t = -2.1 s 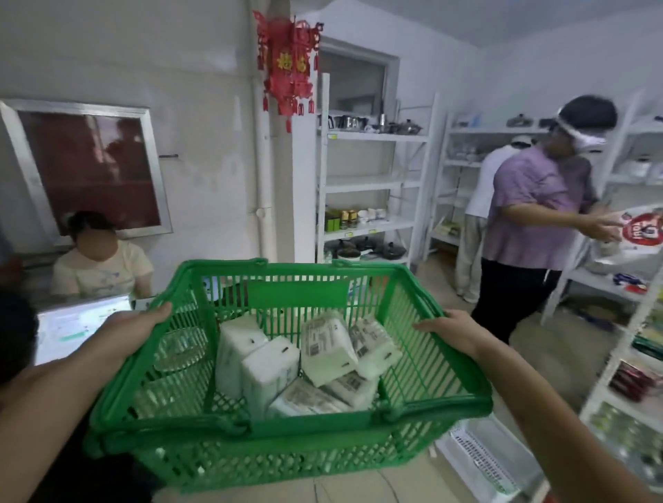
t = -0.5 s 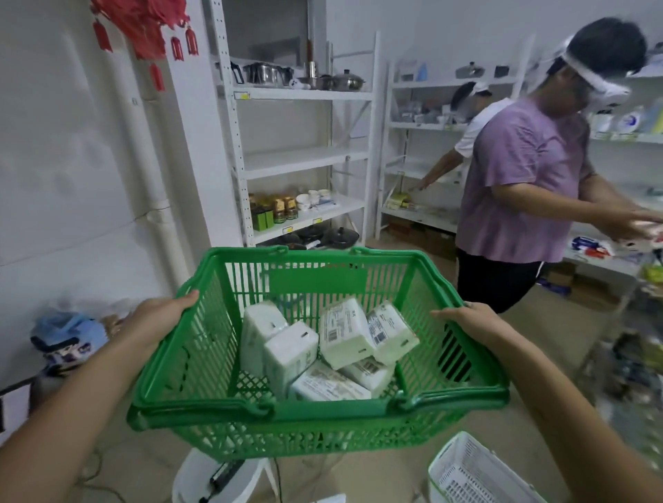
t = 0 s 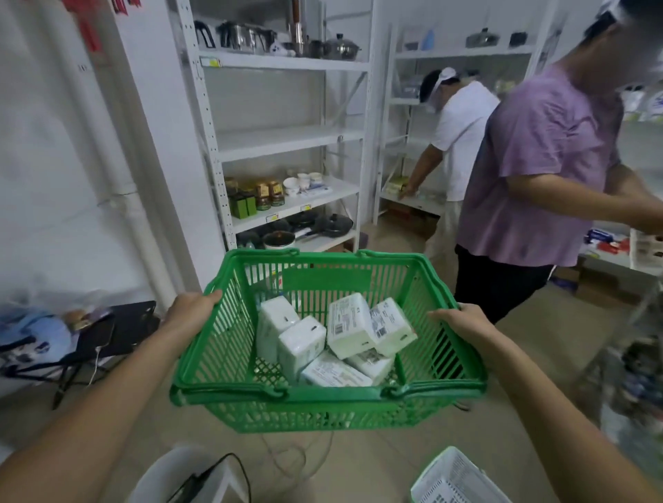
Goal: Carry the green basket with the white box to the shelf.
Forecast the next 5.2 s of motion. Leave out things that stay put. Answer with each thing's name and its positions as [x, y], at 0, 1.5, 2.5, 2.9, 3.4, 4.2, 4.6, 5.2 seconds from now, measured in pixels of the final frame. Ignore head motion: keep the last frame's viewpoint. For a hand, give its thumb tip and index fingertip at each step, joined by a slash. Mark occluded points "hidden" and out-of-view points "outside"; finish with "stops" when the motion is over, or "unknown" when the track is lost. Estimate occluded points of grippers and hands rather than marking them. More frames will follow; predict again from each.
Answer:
green plastic basket: [329, 337] [344, 271] [351, 232] [343, 223] [349, 219] [348, 213] [347, 225] [338, 260]
white tissue pack: [300, 345] [329, 275] [341, 237] [334, 227] [340, 223] [339, 219] [339, 231] [333, 265]
white tissue pack: [335, 373] [347, 289] [355, 245] [348, 234] [355, 227] [353, 219] [352, 230] [345, 263]
white tissue pack: [277, 326] [315, 268] [328, 235] [322, 226] [327, 224] [327, 222] [328, 234] [323, 268]
white and pale blue tissue pack: [350, 325] [353, 268] [357, 232] [350, 223] [352, 218] [346, 212] [345, 225] [338, 258]
white tissue pack with dark label: [391, 326] [377, 278] [374, 241] [365, 231] [365, 224] [356, 216] [353, 228] [346, 259]
white tissue pack: [372, 364] [367, 294] [368, 250] [360, 240] [363, 232] [358, 223] [356, 234] [349, 265]
left hand: [221, 288]/[212, 307] [288, 249]/[287, 261] [308, 220]/[308, 227] [304, 212]/[305, 218] [312, 211]/[315, 216] [316, 216]/[320, 218] [318, 226]/[321, 228] [316, 267]/[316, 272]
right hand: [426, 314]/[433, 320] [396, 264]/[400, 269] [388, 226]/[393, 229] [379, 219]/[383, 223] [380, 213]/[382, 216] [368, 205]/[370, 207] [366, 218]/[368, 220] [356, 249]/[359, 250]

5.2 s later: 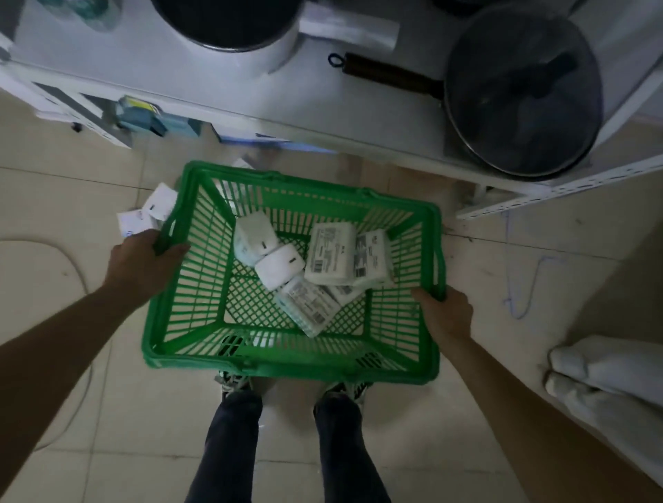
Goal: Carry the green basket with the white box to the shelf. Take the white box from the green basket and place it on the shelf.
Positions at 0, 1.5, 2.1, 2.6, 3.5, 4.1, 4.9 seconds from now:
white tissue pack: [279, 267] [283, 255] [282, 255] [282, 259] [258, 270] outside hidden
white tissue pack: [308, 304] [304, 280] [306, 282] [304, 286] [314, 290] [274, 112] hidden
white and pale blue tissue pack: [330, 252] [317, 246] stops
white tissue pack with dark label: [372, 258] [348, 250] stops
white tissue pack: [346, 291] [320, 262] stops
left hand: [184, 243]/[169, 260] [278, 274]/[269, 254] [270, 249]/[277, 264] [276, 252]/[281, 255] [246, 275]/[247, 265] outside unknown
right hand: [412, 287]/[417, 297] [316, 291]/[317, 281] [306, 284]/[312, 279] [304, 284]/[311, 280] [311, 301]/[315, 296] [244, 146]/[269, 158] unknown

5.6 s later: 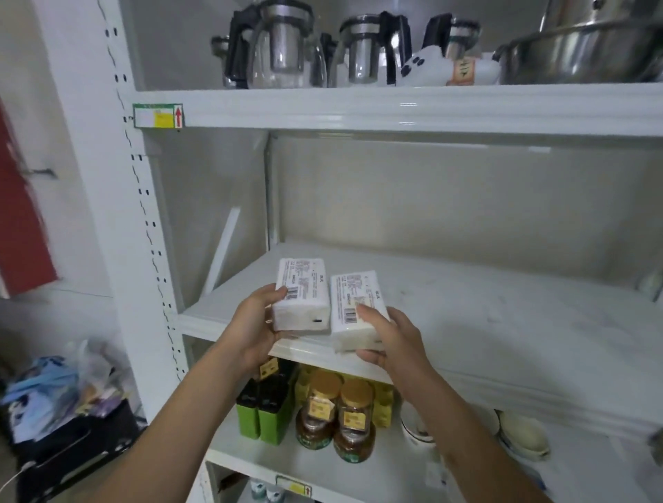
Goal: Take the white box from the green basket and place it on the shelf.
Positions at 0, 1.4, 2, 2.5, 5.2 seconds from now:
white tissue pack: [301, 295] [292, 259] stops
white tissue pack: [357, 309] [324, 264] stops
left hand: [287, 292]/[293, 287] [289, 274]/[288, 255] [270, 288]/[268, 263] outside outside
right hand: [358, 308]/[365, 307] [307, 275]/[327, 264] [343, 312]/[369, 291] outside outside

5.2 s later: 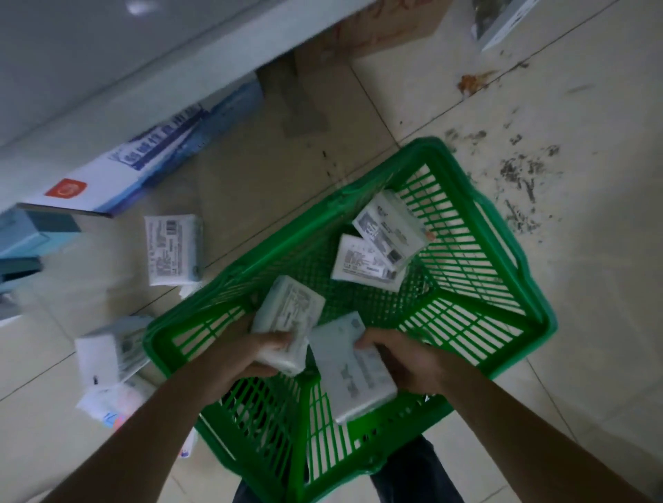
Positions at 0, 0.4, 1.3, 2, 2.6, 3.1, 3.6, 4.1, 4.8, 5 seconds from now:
white and pale blue tissue pack: [351, 366] [372, 375] hidden hidden hidden hidden hidden hidden hidden hidden
left hand: [297, 338]/[288, 320] [299, 363]/[287, 331] unknown
right hand: [352, 343]/[344, 355] [385, 336]/[362, 359] unknown

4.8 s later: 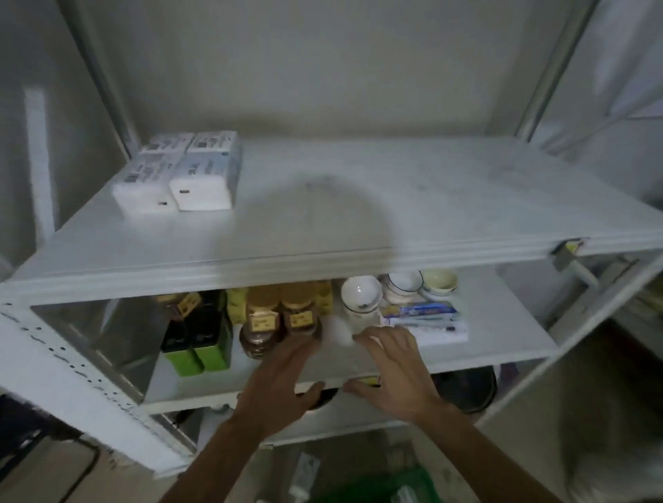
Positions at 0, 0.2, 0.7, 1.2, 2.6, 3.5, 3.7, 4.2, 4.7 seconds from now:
white tissue pack with dark label: [405, 496] [405, 496] [405, 496] [405, 496] outside hidden hidden [406, 391] [362, 284]
white tissue pack: hidden outside outside outside outside hidden hidden [340, 420] [292, 303]
left hand: [322, 383]/[316, 346] [353, 424]/[339, 379] outside/[377, 495] outside outside unknown
right hand: [342, 386]/[353, 343] [381, 423]/[391, 384] outside outside outside unknown

